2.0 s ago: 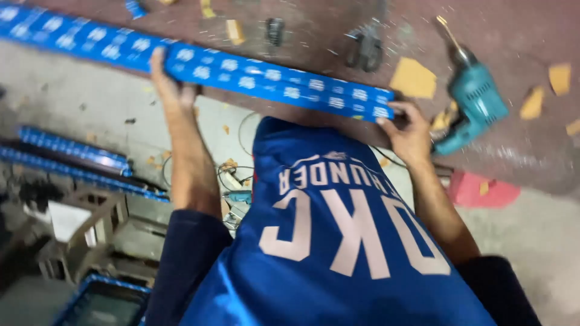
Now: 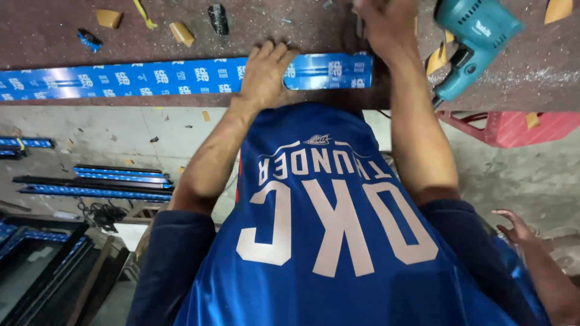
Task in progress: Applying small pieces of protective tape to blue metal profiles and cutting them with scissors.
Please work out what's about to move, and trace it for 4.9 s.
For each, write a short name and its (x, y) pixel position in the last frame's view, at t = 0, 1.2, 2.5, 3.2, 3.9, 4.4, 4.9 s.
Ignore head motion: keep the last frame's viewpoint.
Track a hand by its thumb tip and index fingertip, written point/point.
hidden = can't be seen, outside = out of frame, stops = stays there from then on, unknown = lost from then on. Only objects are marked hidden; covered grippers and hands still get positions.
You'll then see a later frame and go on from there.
long blue metal profile: (186, 77) (197, 69) (196, 78) (208, 79) (209, 83) (208, 83) (212, 86)
black-handled scissors: hidden (380, 74) (430, 39) (441, 44) (441, 44) (406, 68) (400, 67)
left hand: (303, 95)/(297, 49) (294, 92)/(299, 46) (297, 94)/(295, 50) (345, 89)/(327, 54) (352, 92)/(325, 70) (321, 83)/(321, 69) (324, 83)/(322, 69)

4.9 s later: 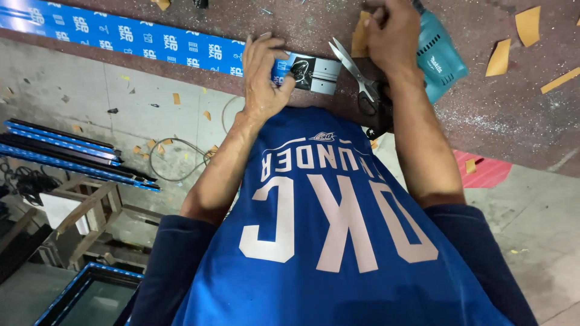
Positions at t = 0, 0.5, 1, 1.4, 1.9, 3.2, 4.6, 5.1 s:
long blue metal profile: (170, 45) (169, 47) (172, 48) (181, 47) (188, 50) (180, 49) stops
tan-backed tape piece: (362, 34) (326, 77) (329, 78) (330, 77) (332, 78) (324, 81) (326, 79) (330, 93)
left hand: (288, 74)/(288, 59) (328, 102)/(328, 49) (332, 100)/(331, 50) (332, 100)/(334, 53) (333, 98)/(334, 54) (330, 105)/(324, 80) (331, 100)/(325, 79) (321, 94)/(325, 95)
right hand: (373, 19)/(367, 6) (332, 62)/(336, 52) (348, 67)/(348, 55) (346, 82)/(348, 63) (342, 87)/(350, 64) (337, 94)/(349, 69) (340, 89)/(357, 90) (336, 91)/(353, 90)

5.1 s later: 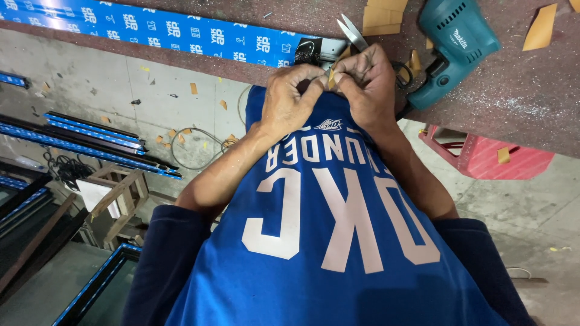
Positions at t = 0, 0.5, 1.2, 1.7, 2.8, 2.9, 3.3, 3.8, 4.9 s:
tan-backed tape piece: (333, 76) (323, 70) (343, 72) (344, 64) (338, 60) stops
tan tape backing paper: hidden (368, 69) (403, 37) stops
left hand: (323, 77)/(328, 78) (297, 71)/(302, 71) (338, 81)/(333, 84) (340, 92)/(342, 50) (341, 84)/(339, 30) stops
right hand: (340, 73)/(358, 72) (395, 64)/(412, 60) (355, 65)/(366, 60) (356, 58)/(369, 47) (349, 56)/(368, 54) (348, 56)/(368, 55) (349, 57)/(367, 60) stops

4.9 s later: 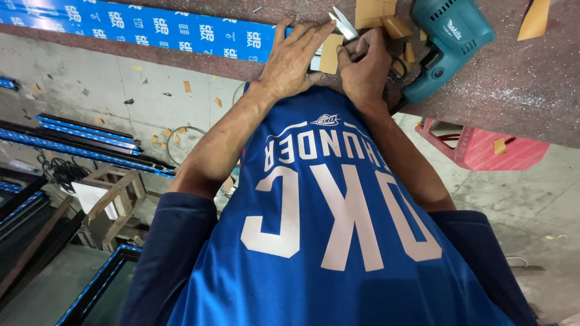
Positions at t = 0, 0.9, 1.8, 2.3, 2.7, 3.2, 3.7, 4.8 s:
long blue metal profile: (170, 30) (163, 26) (169, 29) (246, 36) (246, 35) (222, 32) (143, 27) (103, 27)
black-handled scissors: (353, 35) (353, 35) (353, 35) (353, 35) (353, 35) (366, 56) (359, 76) (309, 86)
blue and black film scrap: hidden (307, 53) (303, 49) (303, 49) (303, 49) (300, 41) stops
left hand: (337, 75)/(331, 23) (327, 76)/(320, 15) (299, 79)/(264, 29) (215, 128)/(207, 128) (277, 61)/(260, 46) (305, 46)/(291, 46) (306, 46)/(297, 49) (306, 45)/(295, 25)
right hand: (340, 49)/(357, 52) (327, 62)/(357, 48) (367, 23)/outside (379, 5)/outside (373, 55)/(373, 43) (387, 83)/(387, 48) (366, 111)/(368, 81) (302, 106)/(321, 92)

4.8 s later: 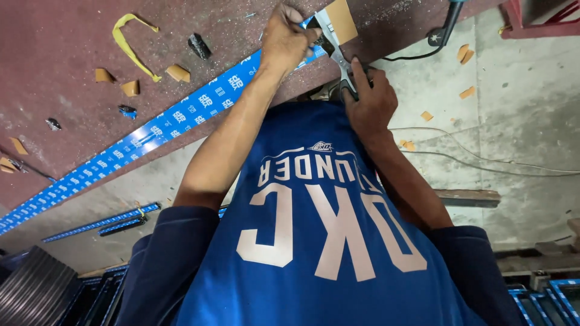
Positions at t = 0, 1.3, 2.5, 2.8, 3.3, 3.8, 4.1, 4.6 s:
long blue metal profile: (172, 122) (197, 115) (197, 115) (197, 115) (197, 115) (170, 137) (135, 159) (139, 123)
black-handled scissors: (342, 63) outside stops
tan-backed tape piece: (342, 21) (343, 19) (343, 19) (343, 19) (340, 22) (337, 25) (334, 39) hidden
blue and black film scrap: (313, 30) (226, 75) (224, 28) stops
tan-backed tape piece: hidden hidden outside outside (321, 83) (267, 149) hidden hidden
left hand: (318, 30)/(298, 21) (208, 77)/(199, 67) (278, 72)/(275, 63) (295, 70)/(291, 60) (296, 57)/(300, 41) (235, 127)/(247, 122) (202, 169)/(210, 171) (190, 222)/(190, 218)

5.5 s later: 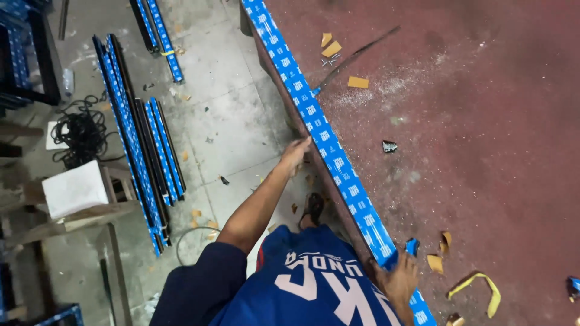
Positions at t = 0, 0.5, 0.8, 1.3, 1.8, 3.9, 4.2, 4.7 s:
long blue metal profile: (331, 154) (333, 153) (339, 151) (399, 275) (378, 288) (401, 325) outside (405, 304)
left hand: (310, 137)/(309, 143) (319, 119)/(311, 129) (328, 138)/(327, 142) (377, 205)/(365, 220) (372, 213)/(355, 226) (418, 301)/(390, 300) (391, 305)/(384, 317) outside
right hand: (372, 261)/(401, 246) (389, 285)/(420, 278) (405, 306)/(435, 286) (412, 312)/(443, 298) outside outside outside outside

